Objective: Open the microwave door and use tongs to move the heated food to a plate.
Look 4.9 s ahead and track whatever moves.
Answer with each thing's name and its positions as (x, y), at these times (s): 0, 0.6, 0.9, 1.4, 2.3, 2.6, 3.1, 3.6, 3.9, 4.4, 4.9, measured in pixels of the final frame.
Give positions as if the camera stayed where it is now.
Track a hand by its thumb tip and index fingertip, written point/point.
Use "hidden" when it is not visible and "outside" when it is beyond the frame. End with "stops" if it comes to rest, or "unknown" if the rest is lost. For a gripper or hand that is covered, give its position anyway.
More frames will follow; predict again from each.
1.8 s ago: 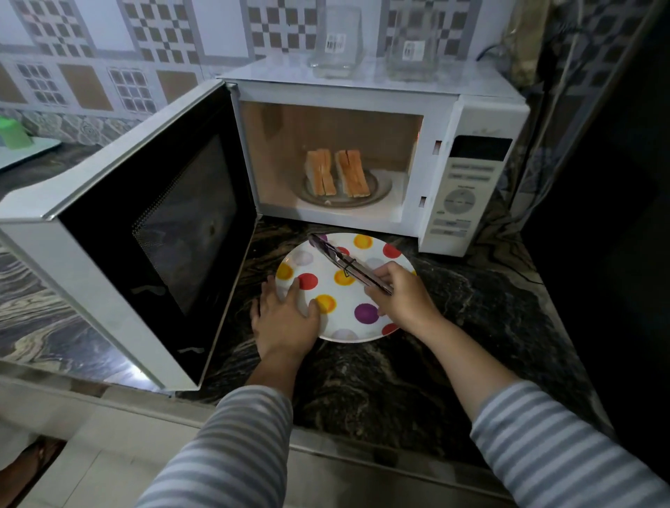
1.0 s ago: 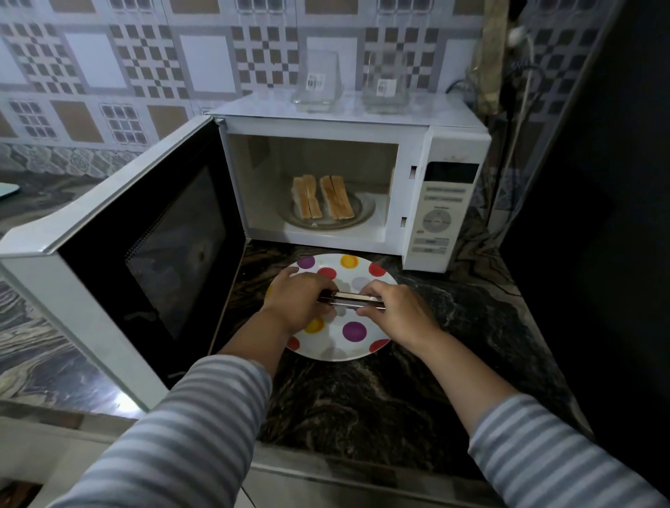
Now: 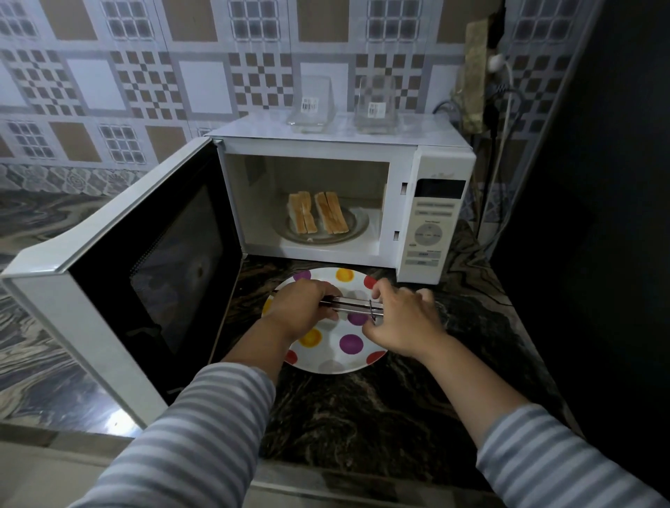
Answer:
metal tongs: (343, 304) (331, 274) (319, 234) (312, 225) (313, 233) (307, 230) (323, 269) (322, 335) (333, 323) (348, 238) (340, 225)
triangular sandwich: (301, 213) (301, 213) (301, 213) (301, 213) (301, 213) (302, 212) (315, 248) (303, 307) (318, 320) stops
left hand: (334, 312)/(340, 303) (310, 317)/(293, 281) (293, 333)/(264, 305) (291, 329)/(270, 302) (293, 329)/(268, 297) (292, 328)/(268, 296) (280, 326)/(254, 299) (282, 334)/(257, 304) (283, 335)/(259, 305) (306, 343)/(263, 325) (307, 342)/(266, 321)
right hand: (363, 316)/(373, 294) (346, 290)/(361, 290) (326, 247)/(340, 262) (315, 241)/(329, 246) (307, 237)/(322, 249) (308, 232)/(321, 235) (326, 278)/(341, 280) (328, 343)/(344, 335) (335, 342)/(356, 334) (348, 248)/(367, 252) (343, 235)/(351, 236)

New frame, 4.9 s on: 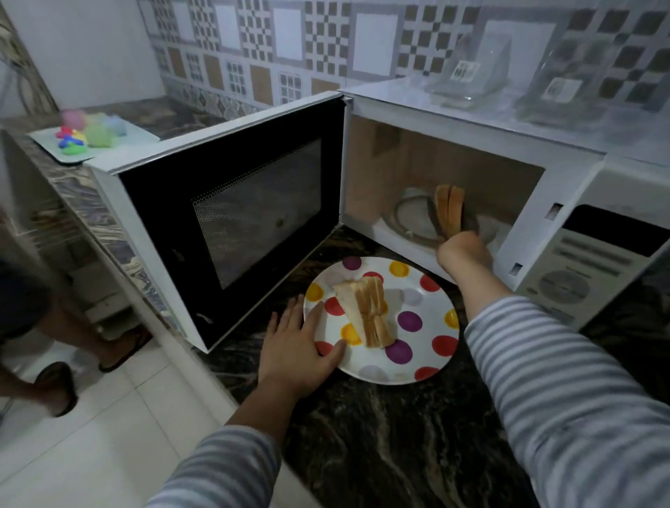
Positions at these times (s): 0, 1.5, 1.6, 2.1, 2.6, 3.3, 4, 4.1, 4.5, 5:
metal tongs: (450, 228) (435, 343) (449, 348) (432, 312) (426, 301) (436, 287) (340, 330) (338, 336) (331, 341) (331, 341)
triangular sandwich: (449, 209) (415, 321) (407, 331) stops
left hand: (347, 336)/(321, 294) (339, 348)/(322, 301) (342, 345)/(316, 295) (412, 322)/(437, 281) (389, 299)/(396, 282) (366, 287)/(367, 238) (310, 334)/(302, 295) (309, 336)/(302, 296) (311, 329)/(305, 295) (312, 321)/(299, 287)
right hand: (448, 240)/(459, 246) (435, 382)/(451, 373) (448, 386)/(462, 379) (434, 331)/(442, 313) (453, 335)/(469, 306) (456, 310)/(468, 294) (344, 359)/(357, 341) (336, 377)/(354, 369) (356, 358)/(374, 361) (436, 338)/(444, 311)

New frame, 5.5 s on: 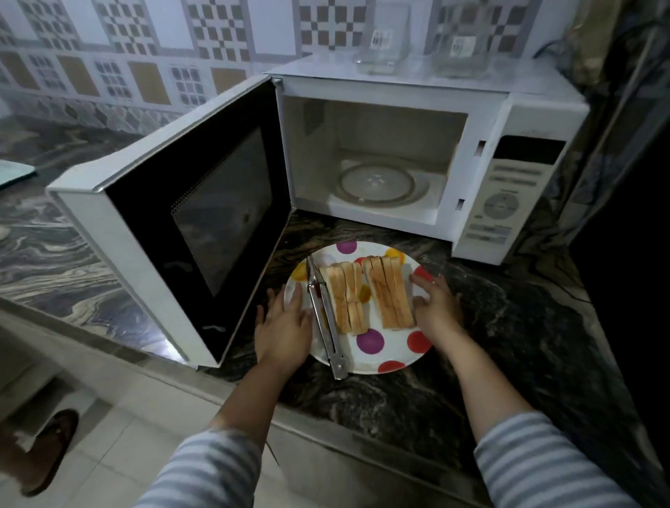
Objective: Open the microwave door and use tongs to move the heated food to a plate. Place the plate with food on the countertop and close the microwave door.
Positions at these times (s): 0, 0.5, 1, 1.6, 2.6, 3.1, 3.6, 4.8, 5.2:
white polka-dot plate: (361, 307) (360, 392) outside outside (135, 244) (178, 235) (186, 216) stops
microwave door: (211, 215) (211, 215) (211, 215) (211, 215) (211, 215) (211, 215) (211, 215) (301, 206) (344, 175)
left hand: (305, 306)/(297, 279) (299, 370)/(293, 337) outside outside (95, 234)/(94, 216) (138, 223)/(148, 207) (135, 219)/(147, 206) (287, 100)/(312, 69) (364, 103)/(351, 55)
right hand: (416, 295)/(409, 275) (435, 366)/(444, 333) outside outside/(58, 467) (186, 236)/(203, 221) (215, 232)/(233, 217) (210, 232)/(226, 220) (295, 127)/(376, 91) (393, 109)/(473, 68)

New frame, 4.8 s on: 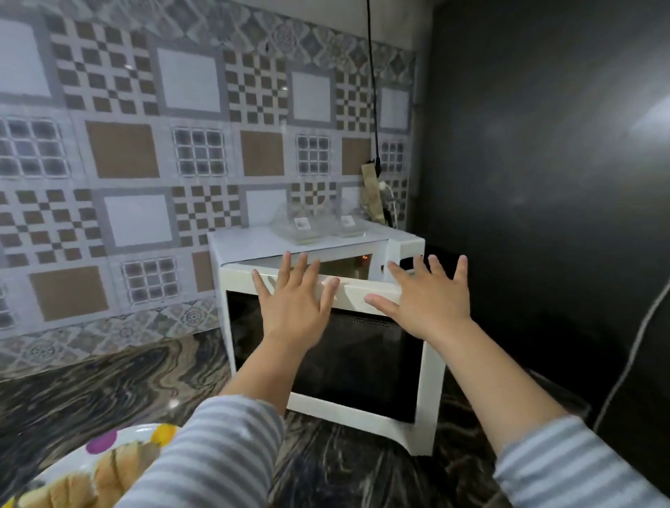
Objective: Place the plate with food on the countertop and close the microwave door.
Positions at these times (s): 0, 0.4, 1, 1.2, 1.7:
microwave door: (330, 356) (328, 318) (323, 312) (321, 311) (317, 308)
left hand: (333, 277)/(317, 252) (348, 264)/(315, 238) (335, 262)/(300, 243) (334, 261)/(299, 244) (330, 259)/(297, 245)
right hand: (366, 291)/(388, 257) (368, 263)/(379, 232) (359, 256)/(365, 242) stops

